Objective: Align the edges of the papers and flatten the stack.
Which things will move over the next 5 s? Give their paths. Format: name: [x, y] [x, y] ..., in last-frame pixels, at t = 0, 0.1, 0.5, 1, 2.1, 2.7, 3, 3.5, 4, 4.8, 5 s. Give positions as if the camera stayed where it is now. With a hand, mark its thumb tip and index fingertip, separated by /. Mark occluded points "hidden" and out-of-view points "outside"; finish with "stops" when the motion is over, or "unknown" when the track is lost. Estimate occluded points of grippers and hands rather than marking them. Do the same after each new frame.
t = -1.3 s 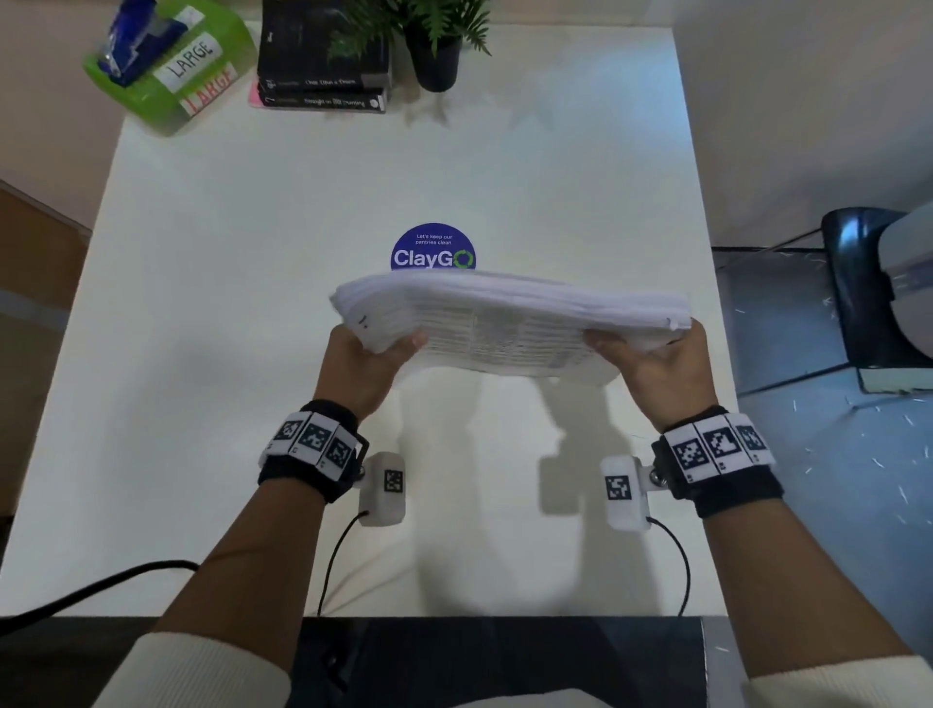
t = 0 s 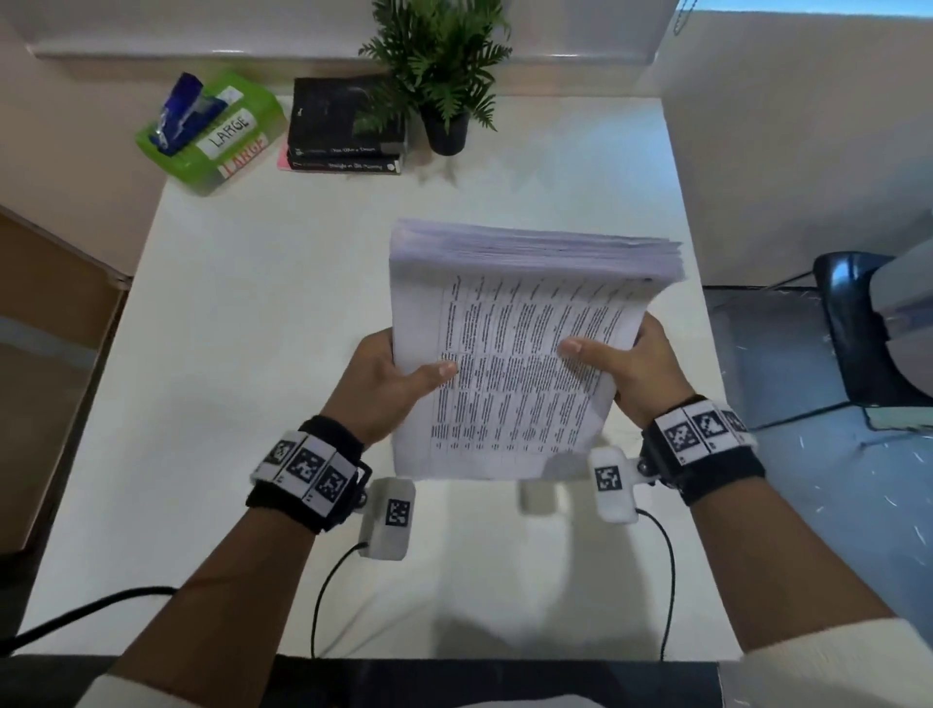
stack of printed papers: [518, 350] [518, 334] [498, 328] [510, 339] [513, 340] [498, 357] [497, 350] [525, 328] [493, 332] [488, 300] [481, 341]
left hand: [447, 361]/[447, 339] [451, 349]/[449, 333] [458, 355]/[442, 343] [471, 349]/[450, 331] [406, 280]/[412, 285] [422, 276]/[411, 299] [413, 237]/[406, 292] [455, 346]/[432, 310] [444, 334]/[426, 311] [434, 352]/[431, 335] [435, 367]/[424, 357]
right hand: [558, 340]/[576, 316] [554, 333]/[561, 316] [544, 351]/[560, 332] [562, 354]/[562, 335] [625, 276]/[612, 299] [572, 301]/[595, 299] [539, 331]/[578, 302] [578, 316]/[609, 304] [543, 354]/[551, 332] [525, 324]/[542, 334] [512, 343]/[540, 347]

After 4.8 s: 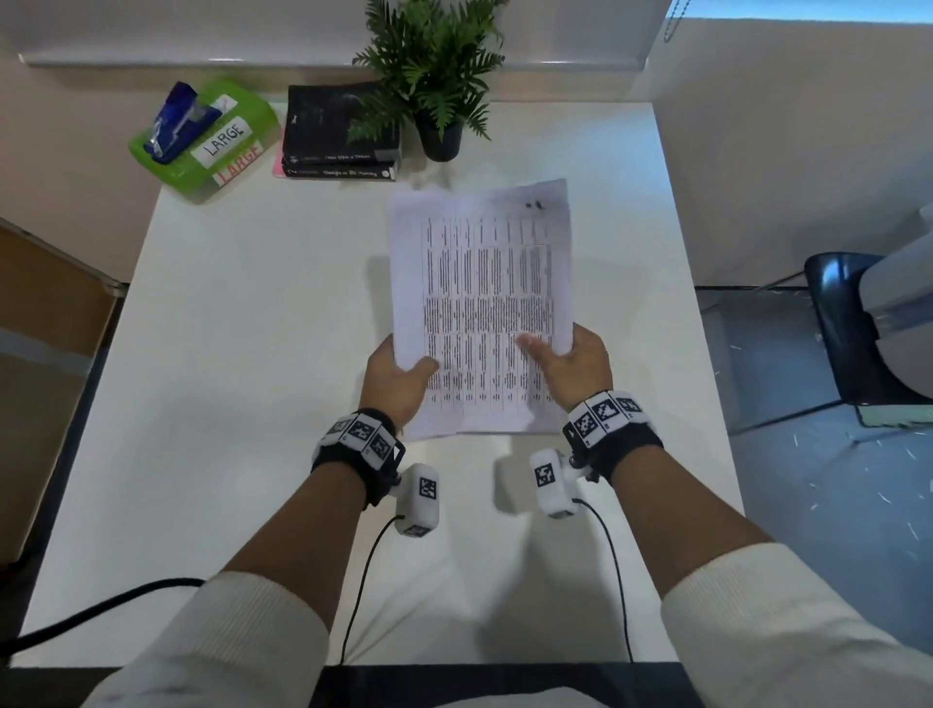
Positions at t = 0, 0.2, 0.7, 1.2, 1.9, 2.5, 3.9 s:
stack of printed papers: [484, 307] [478, 347] [470, 344] [470, 356] stops
left hand: [431, 359]/[428, 342] [432, 373]/[421, 363] [419, 373]/[402, 377] [424, 394]/[409, 389] [431, 382]/[386, 360] [461, 351]/[445, 313] [461, 312]/[449, 285]
right hand: [521, 330]/[538, 340] [509, 348]/[536, 352] [520, 348]/[546, 335] [523, 360]/[541, 357] [530, 358]/[545, 333] [470, 355]/[489, 315] [470, 318]/[485, 279]

